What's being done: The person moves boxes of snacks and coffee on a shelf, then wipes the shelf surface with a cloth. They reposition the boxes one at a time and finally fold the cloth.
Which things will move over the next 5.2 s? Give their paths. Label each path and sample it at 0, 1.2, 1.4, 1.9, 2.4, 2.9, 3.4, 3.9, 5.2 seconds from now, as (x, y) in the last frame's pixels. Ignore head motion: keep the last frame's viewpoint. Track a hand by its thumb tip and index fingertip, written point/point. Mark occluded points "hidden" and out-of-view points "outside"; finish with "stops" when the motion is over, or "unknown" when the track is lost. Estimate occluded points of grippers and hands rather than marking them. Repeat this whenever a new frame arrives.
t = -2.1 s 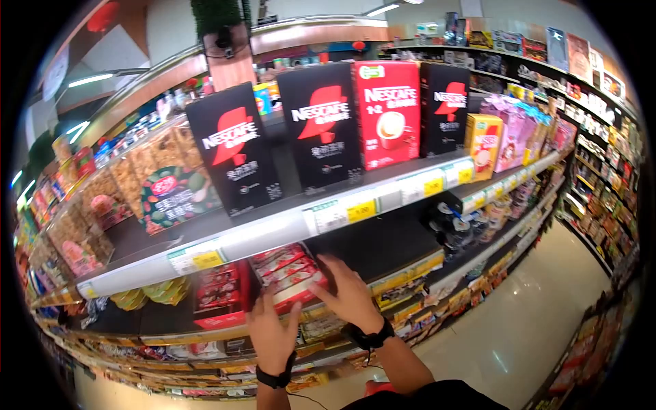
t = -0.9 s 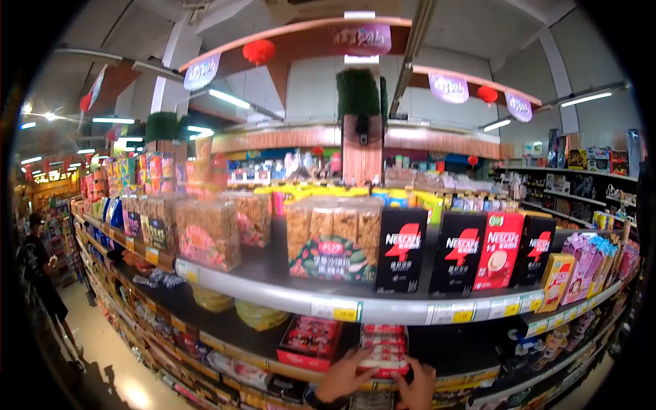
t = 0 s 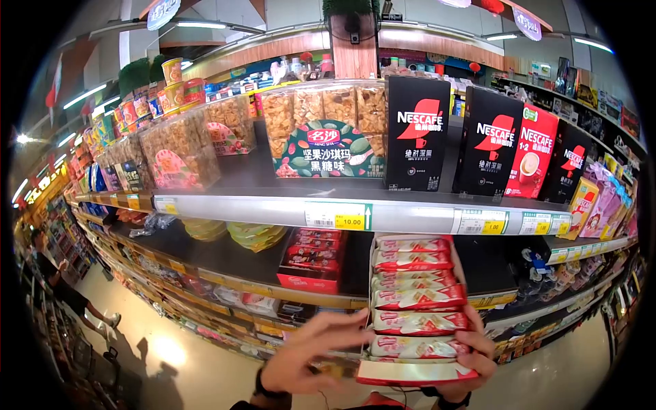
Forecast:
red display box of white-and-red wafer bars: (417, 307) (384, 348) (388, 350) (391, 350) (406, 340) (385, 349) (377, 358) (365, 352) (383, 355)
clear sachima snack pack with green label: (325, 131) (308, 131) (313, 132) (328, 129) (326, 130) (300, 136) (274, 138) (300, 133) (318, 134)
left hand: (350, 385)/(367, 332) (290, 129)/(292, 82) (303, 127)/(304, 84) (338, 118)/(342, 70) (353, 113)/(352, 89) (325, 116)/(304, 84) (311, 116)/(274, 96) (325, 111)/(285, 96) (329, 109)/(301, 93)
right hand: (431, 367)/(463, 356) (450, 400)/(465, 379) (448, 402)/(468, 380) (450, 406)/(460, 380) (446, 388)/(468, 366) (436, 399)/(452, 370) outside/(453, 389) (427, 400)/(452, 379) (434, 402)/(465, 364)

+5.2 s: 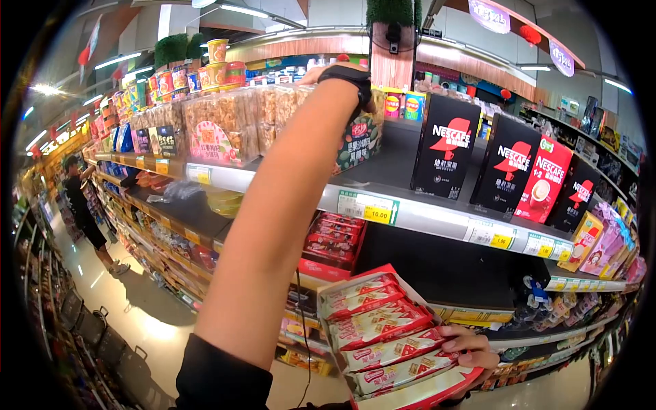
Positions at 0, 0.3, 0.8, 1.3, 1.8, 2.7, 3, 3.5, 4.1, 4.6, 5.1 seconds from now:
red display box of white-and-red wafer bars: (390, 338) (373, 342) (400, 333) (421, 320) (423, 317) (413, 264) (405, 269) stops
clear sachima snack pack with green label: (357, 133) (350, 134) (337, 129) (331, 132) (329, 133) (329, 130) (326, 131) (322, 133) (328, 130) (340, 125) (358, 127)
left hand: (371, 112)/(346, 93) (374, 113)/(339, 93) (347, 103)/(311, 81) (329, 79)/(308, 83) (323, 84)/(296, 81) (299, 84)/(274, 83) (299, 80)/(278, 80) (313, 75)/(294, 79) (304, 83)/(293, 87) (362, 63)/(334, 65) (370, 98)/(356, 90)
right hand: (430, 389)/(462, 356) (425, 379)/(444, 355) (428, 368)/(458, 340) (449, 347)/(469, 328) (454, 344)/(471, 322) (414, 306)/(423, 276) (384, 198)/(365, 141) (332, 112)/(329, 87) (300, 94)/(289, 58) (284, 167)/(303, 112) (298, 149)/(301, 122)

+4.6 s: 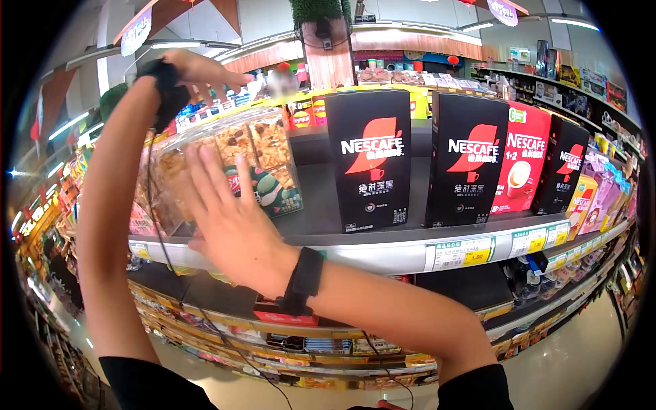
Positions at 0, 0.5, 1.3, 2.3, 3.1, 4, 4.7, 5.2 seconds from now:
clear sachima snack pack with green label: (241, 169) (242, 167) (217, 186) (220, 191) (207, 186) (215, 182) stops
left hand: (253, 81)/(233, 91) (277, 118)/(265, 111) (274, 117)/(272, 104) (272, 127)/(248, 104) (204, 170)/(219, 129) (147, 256)/(112, 207) outside/(409, 406) (364, 310)/(347, 282)
right hand: (193, 240)/(187, 175) (190, 225)/(183, 192) (225, 165)/(288, 99) (242, 131)/(243, 129) (255, 100)/(257, 109) (125, 275)/(125, 197) (405, 368)/(399, 362) (393, 325)/(429, 288)

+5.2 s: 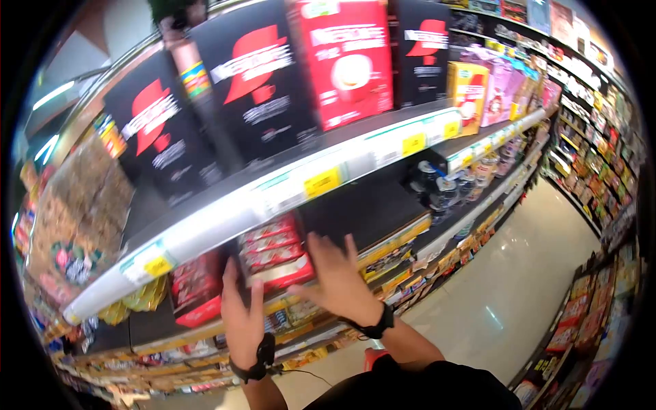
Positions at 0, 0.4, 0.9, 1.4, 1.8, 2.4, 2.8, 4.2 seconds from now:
red display box of white-and-red wafer bars: (275, 253) (283, 249) (337, 230) (457, 251) (510, 224) (517, 214) (501, 228) (461, 228)
small yellow Nescafe box: (468, 97) (468, 97) (468, 97) (468, 97) (468, 97) (468, 97) (470, 76) hidden
left hand: (256, 282)/(230, 261) (266, 266)/(248, 249) (309, 263)/(280, 235) (432, 323)/(410, 259) (501, 300)/(471, 208) (498, 267)/(473, 200) (484, 284)/(464, 215) (441, 300)/(421, 211)
right hand: (292, 287)/(315, 233) (298, 274)/(305, 231) (359, 267)/(366, 217) (471, 334)/(495, 280) (509, 323)/(543, 267) (498, 93)/(493, 52) (477, 65)/(466, 47) outside

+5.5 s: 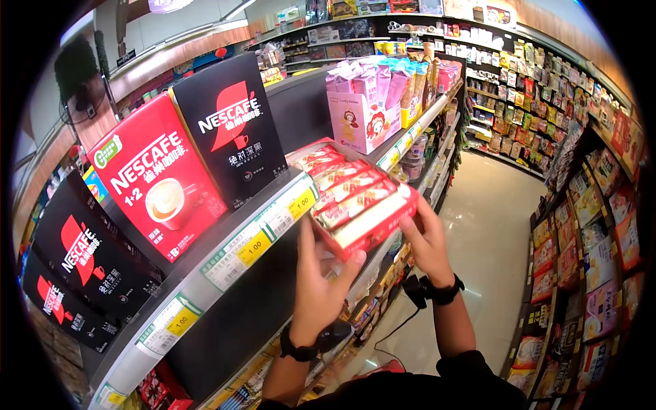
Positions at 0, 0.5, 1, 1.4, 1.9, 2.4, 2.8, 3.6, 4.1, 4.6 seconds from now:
red display box of white-and-red wafer bars: (346, 195) (327, 169) (355, 159) (352, 166) (344, 164) (333, 162) stops
red display box of dark chocolate wafer bars: (162, 391) (162, 391) (162, 391) (162, 391) (162, 391) (179, 407) (175, 397) (195, 350) (269, 307) (406, 342)
left hand: (362, 252)/(312, 211) (333, 211)/(313, 209) (337, 182)/(335, 167) (344, 161)/(341, 149) (226, 382)/(212, 364) outside/(143, 406) (157, 408)/(145, 398) (185, 374)/(178, 366) (264, 362)/(241, 336) outside/(397, 403)
right hand: (399, 217)/(398, 186) (368, 164)/(368, 144) (368, 151)/(366, 136) (374, 148)/(379, 131) (289, 323)/(289, 317) (213, 393)/(202, 371) (214, 395)/(199, 364) (218, 369)/(207, 334) (310, 353)/(307, 312) (446, 403)/(470, 352)

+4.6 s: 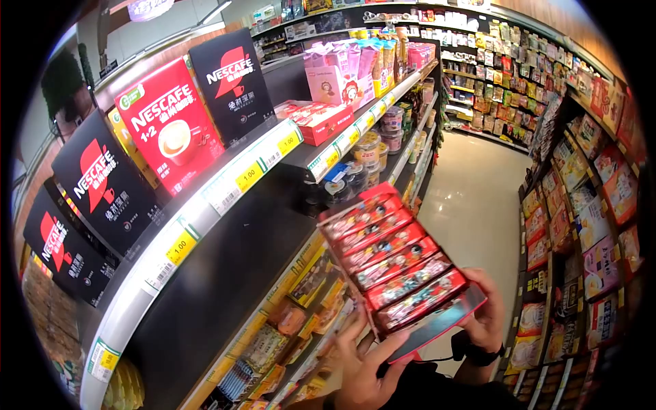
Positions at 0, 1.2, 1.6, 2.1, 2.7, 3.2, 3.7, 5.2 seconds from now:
red display box of dark chocolate wafer bars: (398, 272) (324, 105) (316, 108) stops
left hand: (411, 353)/(397, 326) (335, 135)/(305, 102) (331, 133)/(302, 101) (285, 226)/(273, 199) (251, 245)/(241, 224) (275, 219)/(275, 215) (344, 245)/(340, 232) (350, 303)/(346, 296)
right hand: (450, 330)/(463, 272) (365, 101)/(361, 78) (355, 100)/(355, 82) (369, 111)/(373, 95) (337, 226)/(337, 233) (347, 234)/(347, 239) (348, 259)/(343, 242) (321, 245)/(313, 235)

